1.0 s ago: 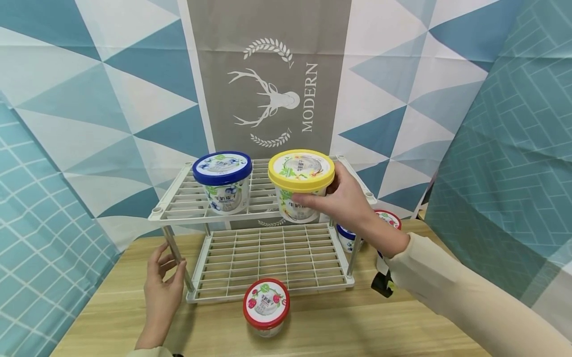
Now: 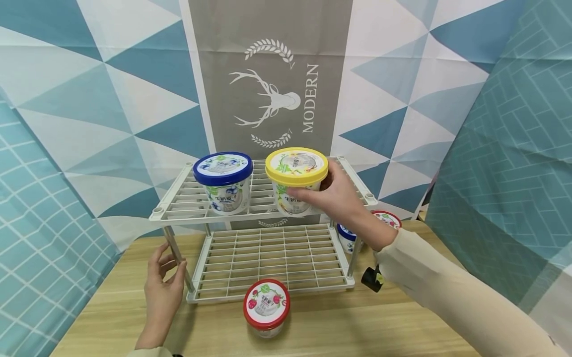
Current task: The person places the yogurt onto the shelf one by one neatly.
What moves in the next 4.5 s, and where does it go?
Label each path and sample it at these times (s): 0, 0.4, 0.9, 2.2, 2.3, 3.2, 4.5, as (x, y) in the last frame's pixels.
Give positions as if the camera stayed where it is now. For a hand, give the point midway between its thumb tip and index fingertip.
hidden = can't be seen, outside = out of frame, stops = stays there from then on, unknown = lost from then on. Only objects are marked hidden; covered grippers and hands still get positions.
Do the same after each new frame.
yogurt tub with yellow lid: (296, 180) (294, 179) (291, 178) (286, 178) (285, 178) stops
right hand: (293, 177) (291, 175) (289, 174) (282, 174) (282, 173) stops

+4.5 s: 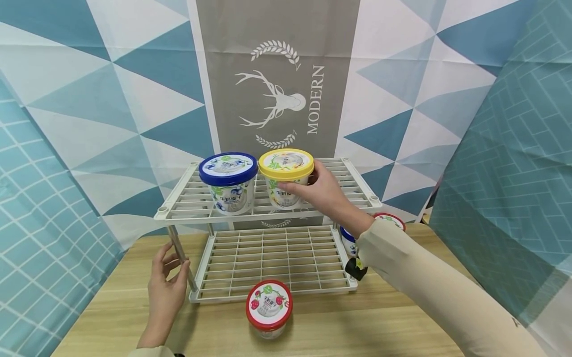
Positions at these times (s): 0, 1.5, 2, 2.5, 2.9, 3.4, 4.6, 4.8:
right hand: (282, 174) (280, 174) (280, 174) (291, 170) (303, 172) (320, 181) (331, 244) (328, 251)

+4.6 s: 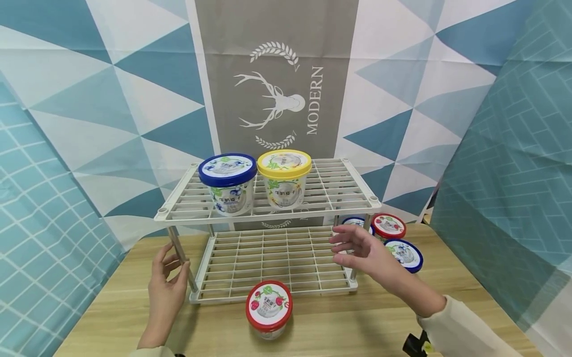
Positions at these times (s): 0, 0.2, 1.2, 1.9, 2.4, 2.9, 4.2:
right hand: (330, 244) (327, 252) (302, 298) (281, 311) (275, 316) (272, 317) (274, 313)

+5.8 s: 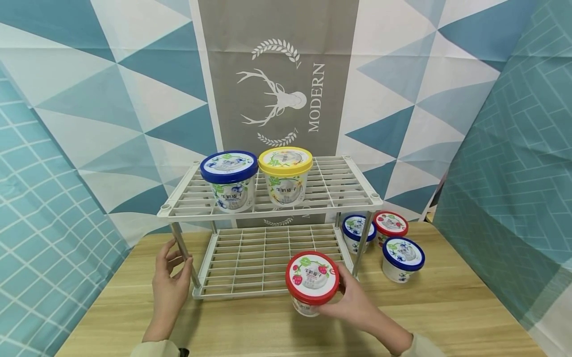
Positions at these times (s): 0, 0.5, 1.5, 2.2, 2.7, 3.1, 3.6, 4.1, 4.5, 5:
yogurt tub with red lid: (311, 284) (319, 280) (327, 277) (342, 267) (350, 255) (356, 245) (361, 224) (361, 213) (361, 205) (362, 197)
right hand: (313, 286) (323, 281) (333, 275) (347, 264) (356, 251) (360, 243) (366, 223) (365, 212) (366, 204) (369, 197)

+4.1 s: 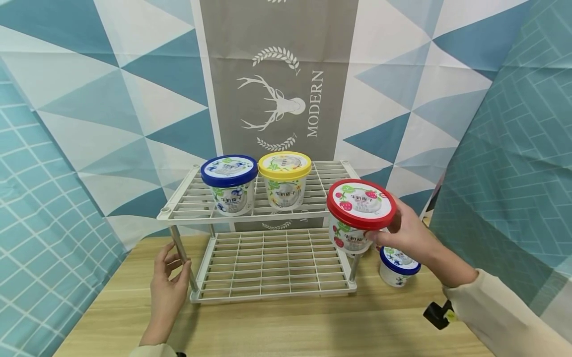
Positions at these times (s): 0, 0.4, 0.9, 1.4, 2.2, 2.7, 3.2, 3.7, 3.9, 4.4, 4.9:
yogurt tub with red lid: (358, 216) (358, 208) (359, 200) (357, 191) (353, 182) (350, 179) (346, 178) (343, 177) stops
right hand: (362, 215) (363, 208) (366, 201) (364, 190) (359, 180) (354, 176) (351, 174) (348, 173) stops

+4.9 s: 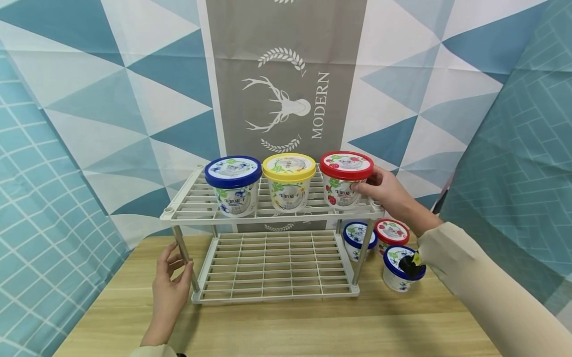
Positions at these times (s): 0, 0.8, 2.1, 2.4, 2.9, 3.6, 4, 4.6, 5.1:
right hand: (350, 177) (350, 178) (375, 180) (388, 187) (408, 214) (425, 241) (428, 255) (424, 271) (416, 274)

